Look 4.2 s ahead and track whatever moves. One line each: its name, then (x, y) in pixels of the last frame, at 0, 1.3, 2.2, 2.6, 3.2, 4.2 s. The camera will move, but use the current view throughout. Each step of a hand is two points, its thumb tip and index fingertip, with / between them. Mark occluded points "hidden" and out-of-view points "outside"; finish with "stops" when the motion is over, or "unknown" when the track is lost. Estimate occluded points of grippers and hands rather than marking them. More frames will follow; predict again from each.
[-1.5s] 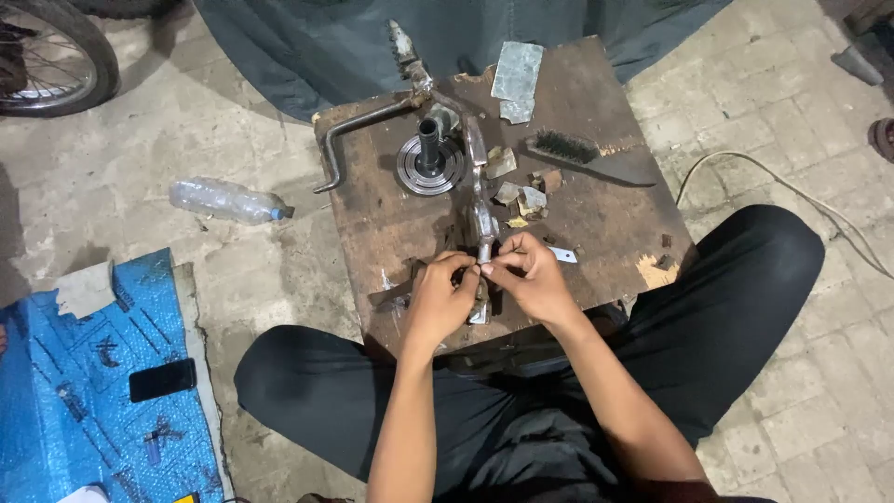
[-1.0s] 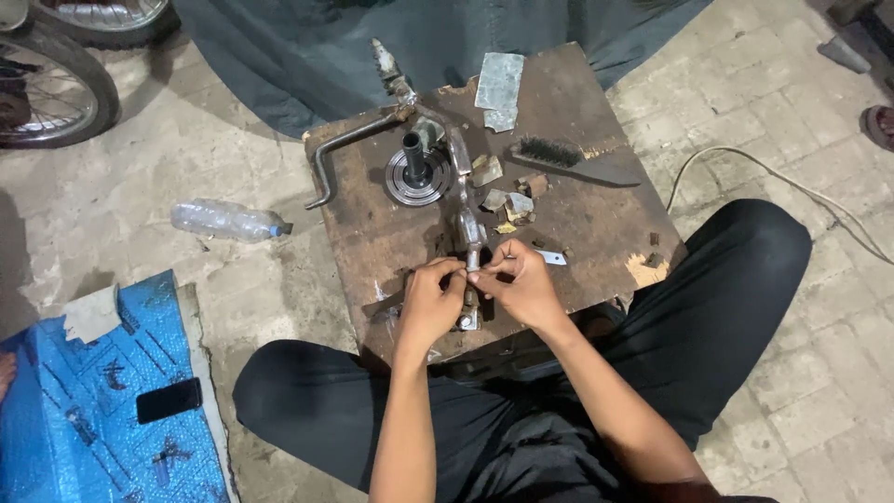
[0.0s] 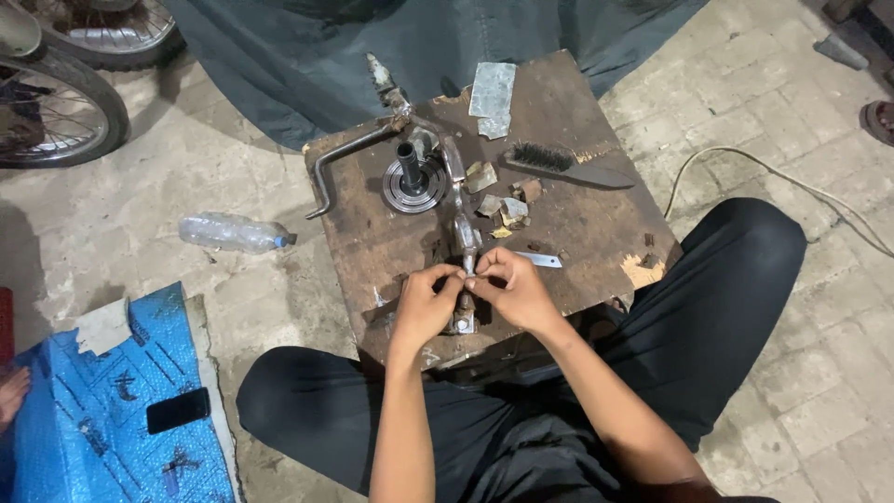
left hand: (456, 277)/(465, 276) (466, 287)/(455, 269) (463, 273)/(444, 271) (475, 272)/(456, 271) (476, 277)/(456, 277) (479, 282)/(461, 273)
right hand: (466, 286)/(476, 273) (486, 276)/(486, 275) (485, 278)/(486, 277) (486, 280)/(488, 276) (491, 291)/(484, 279) (488, 273)/(482, 273)

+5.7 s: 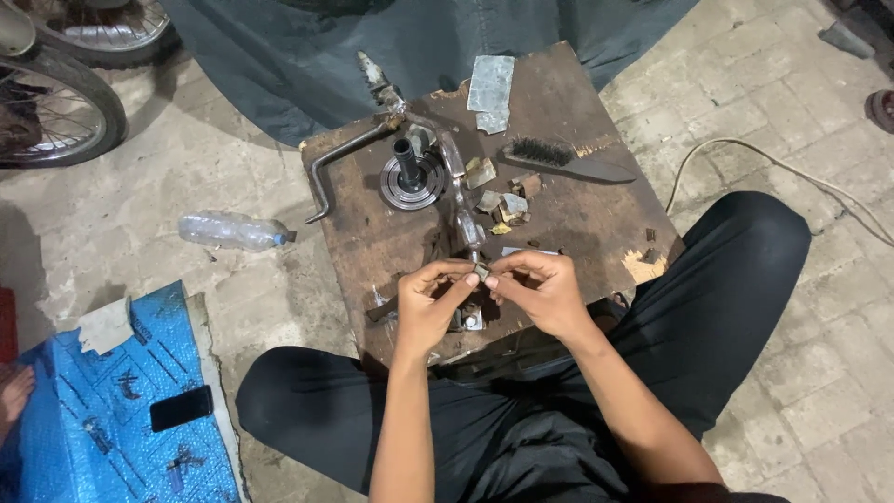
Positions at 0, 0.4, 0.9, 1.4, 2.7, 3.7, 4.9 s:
left hand: (480, 279)/(475, 269) (476, 279)/(472, 270) (479, 278)/(473, 271) (482, 281)/(473, 274) (477, 280)/(475, 284) (479, 279)/(482, 291) (466, 283)/(462, 285)

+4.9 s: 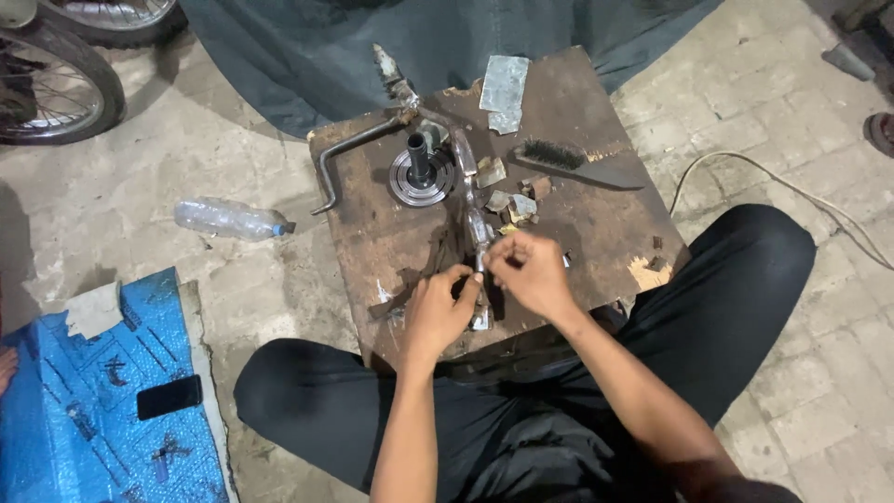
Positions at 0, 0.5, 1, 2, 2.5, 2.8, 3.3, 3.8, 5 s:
small folded piece of sandpaper: (485, 258) (486, 251) (481, 269) (476, 262) (482, 264) (487, 286) stops
left hand: (475, 276)/(470, 277) (499, 316)/(473, 289) (496, 319)/(469, 287) (498, 326)/(465, 289) stops
right hand: (493, 261)/(489, 258) (493, 257)/(492, 256) (489, 273)/(490, 268) (482, 267)/(481, 268) (487, 272)/(486, 263) (491, 290)/(485, 279) (497, 291)/(497, 291) (487, 294)/(490, 296) (489, 298)/(492, 299)

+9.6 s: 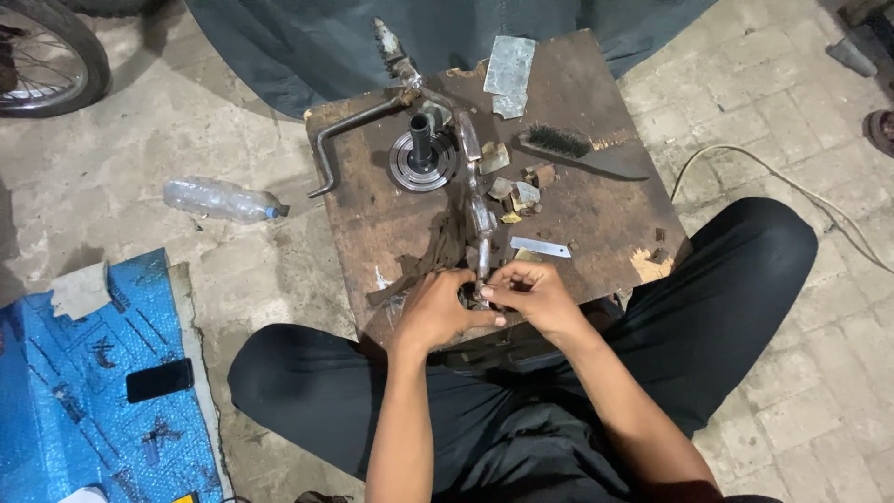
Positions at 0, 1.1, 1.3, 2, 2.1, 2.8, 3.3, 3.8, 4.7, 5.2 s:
left hand: (498, 324)/(472, 285) (493, 328)/(468, 278) (494, 326)/(467, 278) (500, 327)/(470, 281) (497, 328)/(473, 290) (491, 325)/(462, 314) (490, 323)/(460, 311) (495, 327)/(472, 288) stops
right hand: (486, 294)/(490, 289) (483, 291)/(480, 289) (485, 289)/(478, 287) (485, 286)/(482, 287) (482, 287)/(480, 287) (479, 294)/(475, 291) (472, 296)/(473, 295) (488, 294)/(490, 292) (492, 298)/(495, 296) (498, 290)/(502, 290)

